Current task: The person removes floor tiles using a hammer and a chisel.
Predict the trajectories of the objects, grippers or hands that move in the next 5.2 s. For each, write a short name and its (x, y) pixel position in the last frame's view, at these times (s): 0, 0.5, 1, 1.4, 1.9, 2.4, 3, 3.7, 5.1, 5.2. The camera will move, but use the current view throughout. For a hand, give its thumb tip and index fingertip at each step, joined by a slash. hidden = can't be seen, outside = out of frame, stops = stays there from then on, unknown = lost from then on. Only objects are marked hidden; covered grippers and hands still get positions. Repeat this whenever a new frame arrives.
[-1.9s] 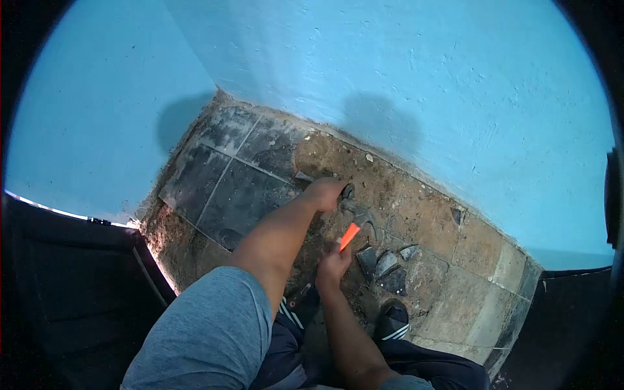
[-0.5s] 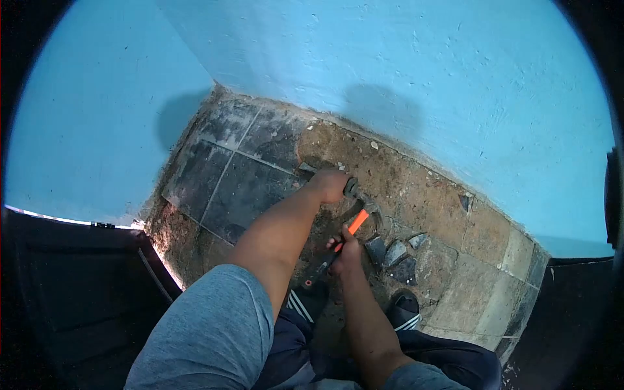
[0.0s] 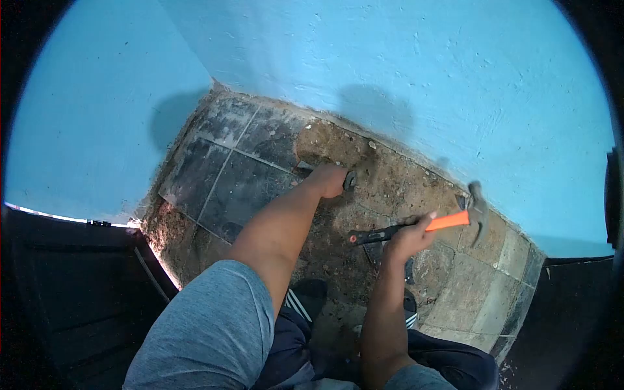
claw hammer with orange and black handle: (433, 224) (364, 233) (366, 228) (404, 216) (361, 227) (361, 228) (468, 232) (342, 225) (464, 201) (482, 207)
steel chisel with hand guard: (327, 174) (327, 173) (331, 166) (330, 170) (330, 169) (329, 173) (331, 170) (303, 167) (322, 155) (322, 153)
left hand: (337, 188)/(339, 182) (336, 188)/(339, 183) (343, 181)/(347, 172) (341, 183)/(346, 173) (341, 183)/(344, 175) (341, 186)/(346, 176) (342, 180)/(349, 165) (320, 180)/(326, 165) (335, 160)/(336, 153) (335, 157)/(335, 150)
right hand: (436, 213)/(418, 222) (354, 230)/(352, 234) (358, 224)/(355, 229) (401, 208)/(394, 217) (355, 223)/(350, 230) (357, 222)/(352, 228) (471, 225)/(452, 222) (340, 221)/(334, 234) (461, 193)/(456, 196) (485, 196)/(475, 200)

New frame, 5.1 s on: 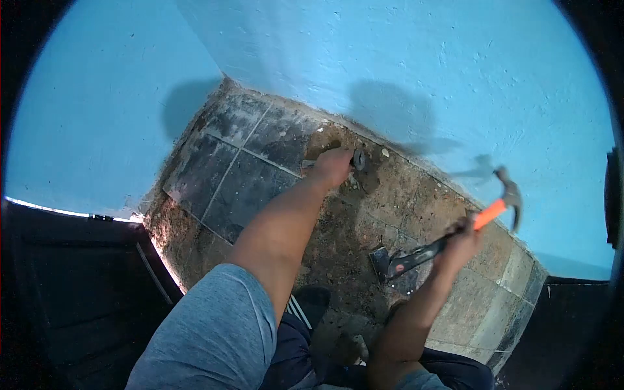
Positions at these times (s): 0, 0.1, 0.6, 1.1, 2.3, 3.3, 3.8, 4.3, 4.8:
claw hammer with orange and black handle: (477, 223) (494, 231) (397, 217) (417, 217) (395, 222) (479, 229) (375, 230) (404, 223) (472, 207)
steel chisel with hand guard: (333, 162) (333, 159) (334, 164) (336, 159) (337, 178) (336, 169) (335, 171) (339, 158) (340, 152)
left hand: (347, 167)/(348, 160) (347, 164)/(347, 157) (348, 176)/(351, 167) (351, 162)/(347, 156) (349, 191)/(352, 187) (347, 182)/(352, 173) (348, 186)/(354, 177) (352, 170)/(354, 160) (351, 157)/(352, 150)
right hand: (474, 214)/(469, 216) (499, 221)/(488, 223) (390, 213)/(387, 219) (415, 213)/(408, 220) (393, 218)/(386, 226) (484, 223)/(471, 222) (369, 225)/(364, 229) (400, 218)/(393, 225) (473, 202)/(459, 201)

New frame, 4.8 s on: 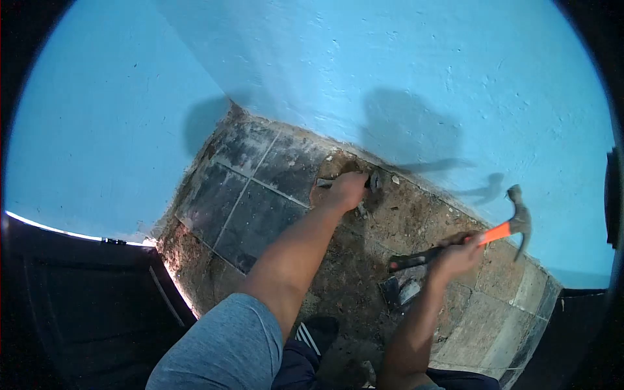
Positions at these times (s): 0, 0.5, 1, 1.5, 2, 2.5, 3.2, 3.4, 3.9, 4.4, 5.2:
claw hammer with orange and black handle: (481, 240) (401, 248) (440, 235) (397, 222) (401, 246) (475, 243) (404, 244) (440, 234) (395, 220) (397, 248) (396, 231)
steel chisel with hand guard: (348, 182) (350, 196) (347, 176) (347, 179) (348, 186) (351, 175) (349, 182) (347, 176) (347, 178) (348, 191) (347, 185)
left hand: (360, 187)/(361, 180) (360, 209)/(369, 200) (358, 181)/(361, 174) (363, 186)/(361, 178) (356, 195)/(365, 187) (359, 184)/(366, 175) (356, 195)/(362, 185) (356, 185)/(359, 179) (360, 185)/(363, 180) (360, 200)/(364, 197) (361, 191)/(363, 182)
right hand: (481, 234)/(468, 234) (398, 244)/(391, 253) (440, 234)/(429, 242) (394, 216)/(389, 226) (401, 242)/(394, 251) (479, 241)/(462, 239) (401, 241)/(394, 249) (439, 232)/(428, 240) (391, 217)/(383, 224) (396, 243)/(388, 251) (393, 228)/(388, 235)

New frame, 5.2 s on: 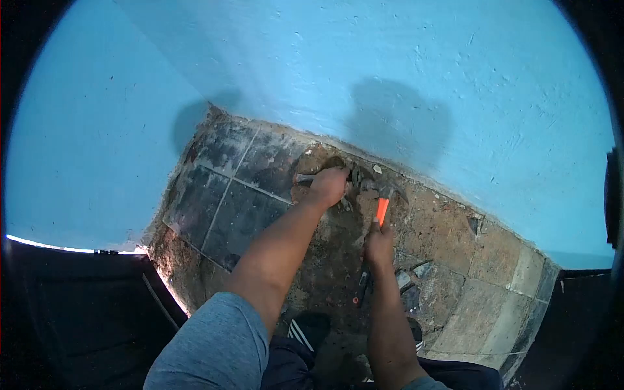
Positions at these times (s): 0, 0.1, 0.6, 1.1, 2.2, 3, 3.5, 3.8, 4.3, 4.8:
claw hammer with orange and black handle: (379, 221) (379, 229) (400, 237) (477, 232) (468, 209) (395, 241) (497, 233) (377, 226) (383, 241) (405, 239)
steel chisel with hand guard: (327, 177) (327, 180) (323, 192) (323, 187) (322, 171) (325, 199) (322, 189) (322, 190) (326, 193) (330, 171)
left hand: (341, 183)/(343, 174) (337, 186)/(342, 179) (333, 202)/(338, 191) (332, 193)/(337, 181) (339, 182)/(330, 175) (335, 209)/(339, 203) (336, 193)/(339, 179) (337, 194)/(340, 185) (339, 205)/(345, 193) (332, 186)/(345, 170)
right hand: (376, 219)/(372, 227) (374, 230)/(369, 236) (398, 231)/(392, 242) (476, 228)/(459, 228) (466, 206)/(451, 215) (393, 236)/(387, 247) (504, 228)/(486, 228) (370, 223)/(367, 230) (378, 237)/(372, 246) (403, 234)/(397, 245)

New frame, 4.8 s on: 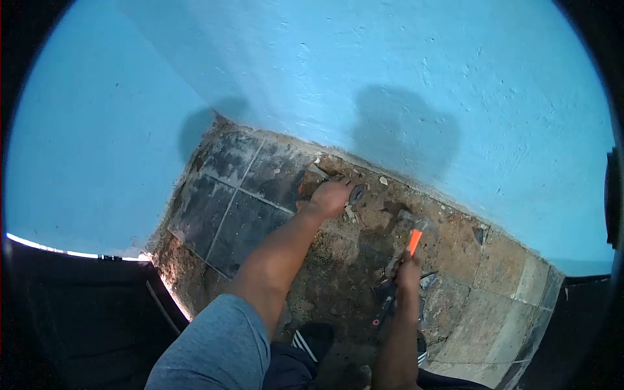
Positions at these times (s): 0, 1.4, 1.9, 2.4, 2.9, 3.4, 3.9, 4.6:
claw hammer with orange and black handle: (410, 252) (437, 241) (368, 243) (426, 239) (377, 229) (379, 249) (401, 251) (373, 251)
steel chisel with hand guard: (336, 183) (336, 178) (336, 175) (334, 182) (336, 177) (334, 193) (335, 186) (319, 196)
left hand: (338, 198)/(351, 182) (336, 190)/(348, 176) (337, 186)/(347, 170) (338, 192)/(346, 177) (341, 184)/(348, 168) (341, 205)/(348, 191) (343, 194)/(349, 185) (326, 210)/(333, 198)
right hand: (409, 246)/(402, 257) (435, 238)/(424, 246) (365, 239)/(364, 246) (424, 231)/(413, 238) (376, 224)/(373, 232) (375, 245)/(370, 253) (398, 248)/(398, 245) (370, 250)/(378, 241)

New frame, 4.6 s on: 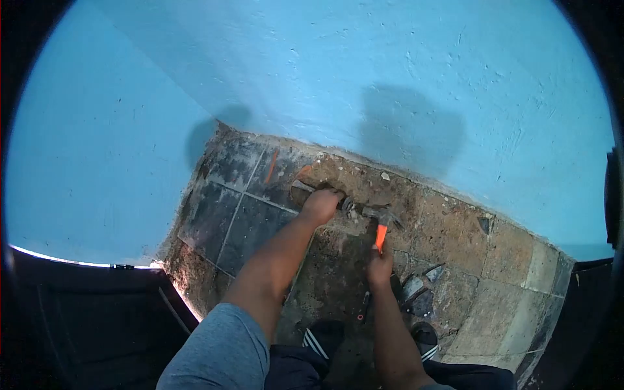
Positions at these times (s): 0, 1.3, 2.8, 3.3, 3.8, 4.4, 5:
claw hammer with orange and black handle: (378, 247) (386, 253) (396, 254) (429, 256) (394, 253) (364, 260) (396, 255)
steel chisel with hand guard: (323, 195) (344, 213) (332, 214) (334, 212) (331, 218) (297, 209) (328, 191)
left hand: (330, 208)/(336, 197) (355, 218)/(357, 207) (346, 225)/(353, 209) (347, 222)/(352, 210) (340, 234)/(350, 212) (314, 221)/(318, 209) (342, 211)/(351, 196)
right hand: (375, 245)/(383, 236) (382, 249)/(381, 247) (393, 251)/(393, 250) (430, 244)/(427, 247) (390, 249)/(386, 251) (361, 254)/(356, 260) (395, 250)/(390, 255)

